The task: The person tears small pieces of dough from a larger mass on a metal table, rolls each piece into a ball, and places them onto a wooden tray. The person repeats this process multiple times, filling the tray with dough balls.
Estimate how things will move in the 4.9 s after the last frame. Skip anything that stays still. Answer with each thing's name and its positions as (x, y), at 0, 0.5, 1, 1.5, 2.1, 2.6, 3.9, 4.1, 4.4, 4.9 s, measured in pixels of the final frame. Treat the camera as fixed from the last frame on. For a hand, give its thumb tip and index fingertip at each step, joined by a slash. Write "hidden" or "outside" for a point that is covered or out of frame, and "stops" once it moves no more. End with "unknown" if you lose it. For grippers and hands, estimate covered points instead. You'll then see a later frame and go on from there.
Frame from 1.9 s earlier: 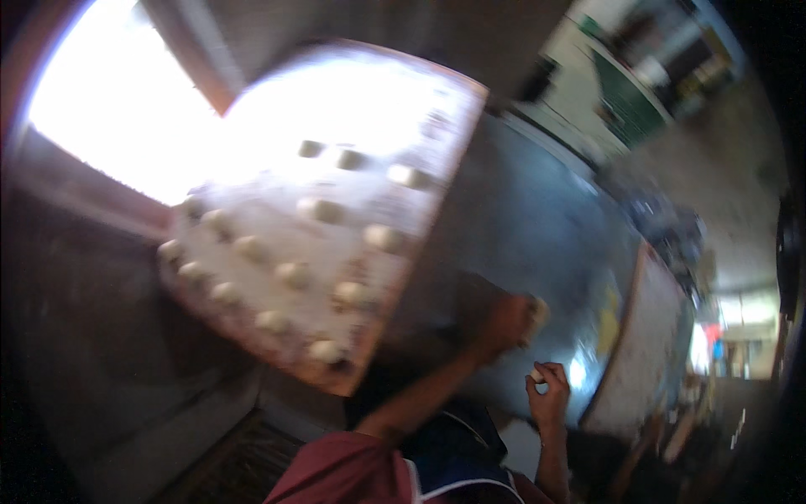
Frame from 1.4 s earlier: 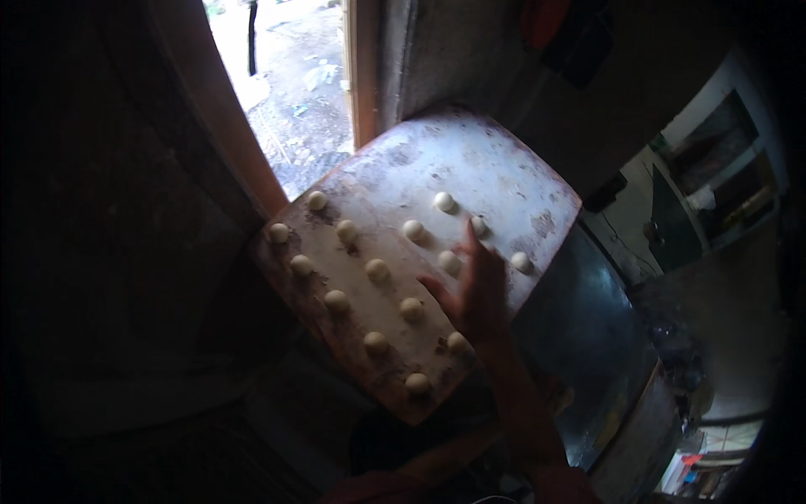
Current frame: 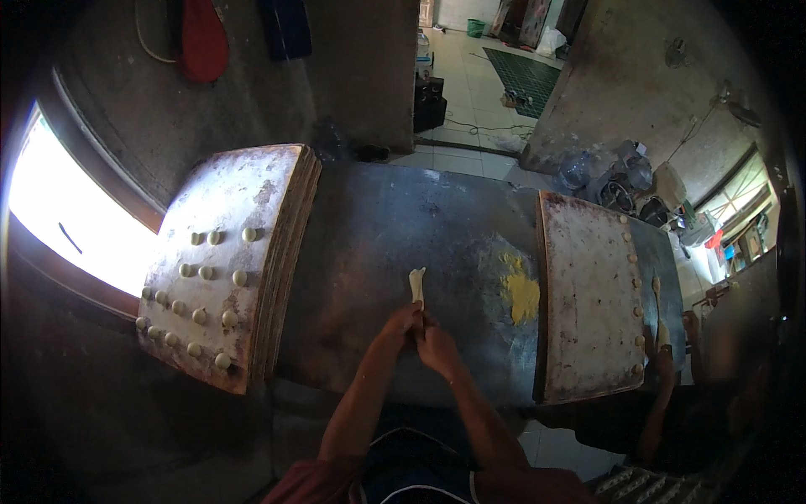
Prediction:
small dough ball: hidden hidden hidden (348, 344) (360, 360) hidden (343, 359) (342, 357) hidden hidden
small dough ball: hidden (380, 285) (417, 331) (448, 368) hidden hidden (475, 368) stops
left hand: (414, 301)/(426, 311) (410, 304)/(414, 296) (356, 360)/(356, 351) (371, 336)/(361, 331) (367, 340)/(359, 334) (353, 333)/(346, 328) (345, 366)/(345, 360) (350, 349)/(343, 343) (370, 338)/(357, 333) (357, 342)/(350, 338)
right hand: (413, 326)/(419, 338) (377, 294)/(374, 285) (417, 356)/(416, 337) (425, 362)/(435, 358) (433, 361)/(441, 356) (448, 355)/(455, 351) (384, 343)/(388, 324) (414, 346)/(426, 325) (446, 361)/(459, 354) (451, 365)/(460, 363)

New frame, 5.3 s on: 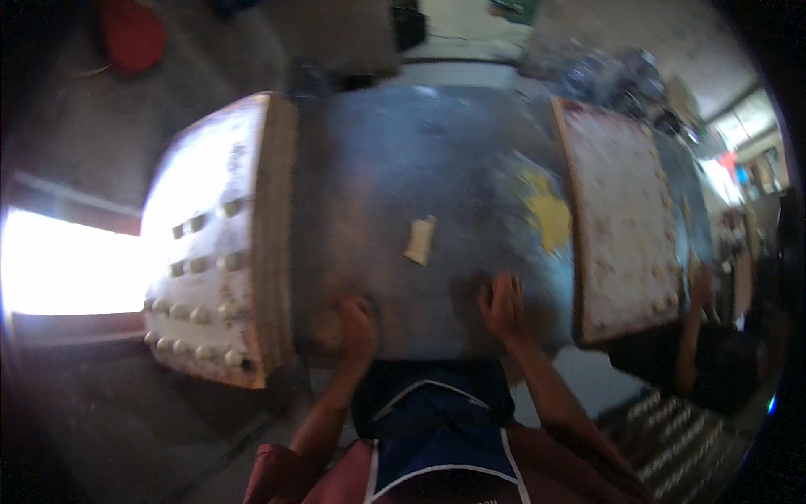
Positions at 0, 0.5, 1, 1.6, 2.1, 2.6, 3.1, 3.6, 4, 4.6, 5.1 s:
pale dough strip: (419, 239) (419, 239) (419, 239) (421, 253) (432, 254) (443, 256) (455, 258) (452, 266) (450, 269) (442, 270) (443, 264)
pale dough chunk: hidden hidden hidden hidden (694, 207) (694, 207) (694, 207) (678, 209) (703, 154) (472, 153) (445, 263)
left hand: (365, 310)/(360, 303) (234, 322)/(221, 308) (170, 287)/(130, 279) (386, 299)/(382, 280) (433, 299)/(433, 296) (446, 297)/(443, 297) (461, 269)/(460, 270) (460, 270)/(460, 268) (459, 276)/(456, 270) (434, 273)/(424, 266) (422, 275)/(434, 246)
right hand: (487, 311)/(494, 306) (464, 300)/(466, 282) (164, 246)/(142, 217) (423, 257)/(411, 245) (448, 310)/(438, 281) (459, 318)/(455, 285) (610, 176)/(610, 161) (669, 212)/(680, 208) (699, 151)/(702, 152) (491, 170)/(488, 141) (454, 272)/(448, 246)

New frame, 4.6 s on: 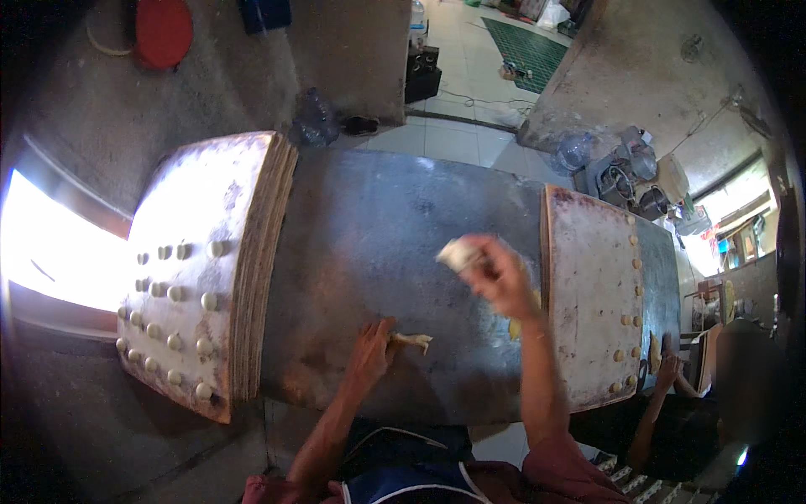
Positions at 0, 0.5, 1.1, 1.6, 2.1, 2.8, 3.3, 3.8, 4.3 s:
pale dough strip: (411, 340) (408, 337) (405, 311) (411, 301) (410, 301) (400, 310) stops
pale dough chunk: (458, 255) (415, 337) hidden hidden hidden hidden hidden hidden hidden
left hand: (403, 343)/(395, 335) (392, 343)/(407, 319) (366, 279)/(369, 290) (417, 306)/(419, 310) (400, 336)/(396, 331) (353, 340)/(344, 331) (364, 353)/(356, 346) (352, 349)/(340, 343) (352, 350)/(346, 348)
right hand: (473, 265)/(475, 235) (422, 343)/(419, 320) (407, 338)/(407, 332) (415, 357)/(412, 352) (358, 295)/(354, 285) (405, 370)/(414, 355) (412, 379)/(419, 372) (422, 372)/(430, 367) (417, 377)/(424, 372)

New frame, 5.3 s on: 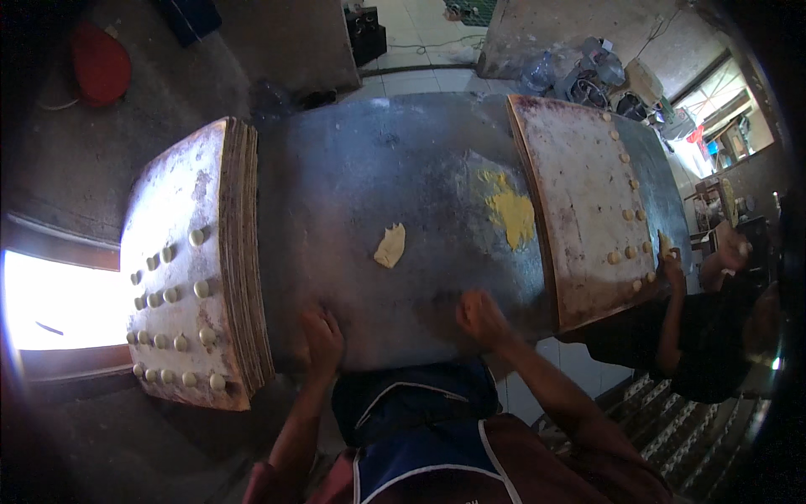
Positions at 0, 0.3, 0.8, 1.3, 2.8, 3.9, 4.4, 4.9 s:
small dough ball: hidden (329, 326) (347, 365) (118, 306) (128, 304) stops
small dough ball: hidden (480, 315) (479, 321) (92, 267) (125, 277) stops
small dough ball: hidden hidden hidden hidden hidden (364, 322) (355, 327) (345, 333)
small dough ball: hidden hidden hidden hidden hidden (453, 325) (462, 323) (471, 320)
left hand: (340, 312)/(330, 310) (334, 333)/(324, 314) (346, 378)/(343, 361) (132, 307)/(112, 298) (391, 336)/(389, 330) (384, 309)/(378, 301) (354, 302)/(348, 305) (352, 308)/(344, 309)
right hand: (444, 308)/(448, 301) (458, 317)/(461, 307) (476, 327)/(472, 316) (103, 274)/(82, 245) (405, 330)/(403, 322) (440, 318)/(446, 310) (444, 299)/(449, 294) (452, 305)/(459, 299)

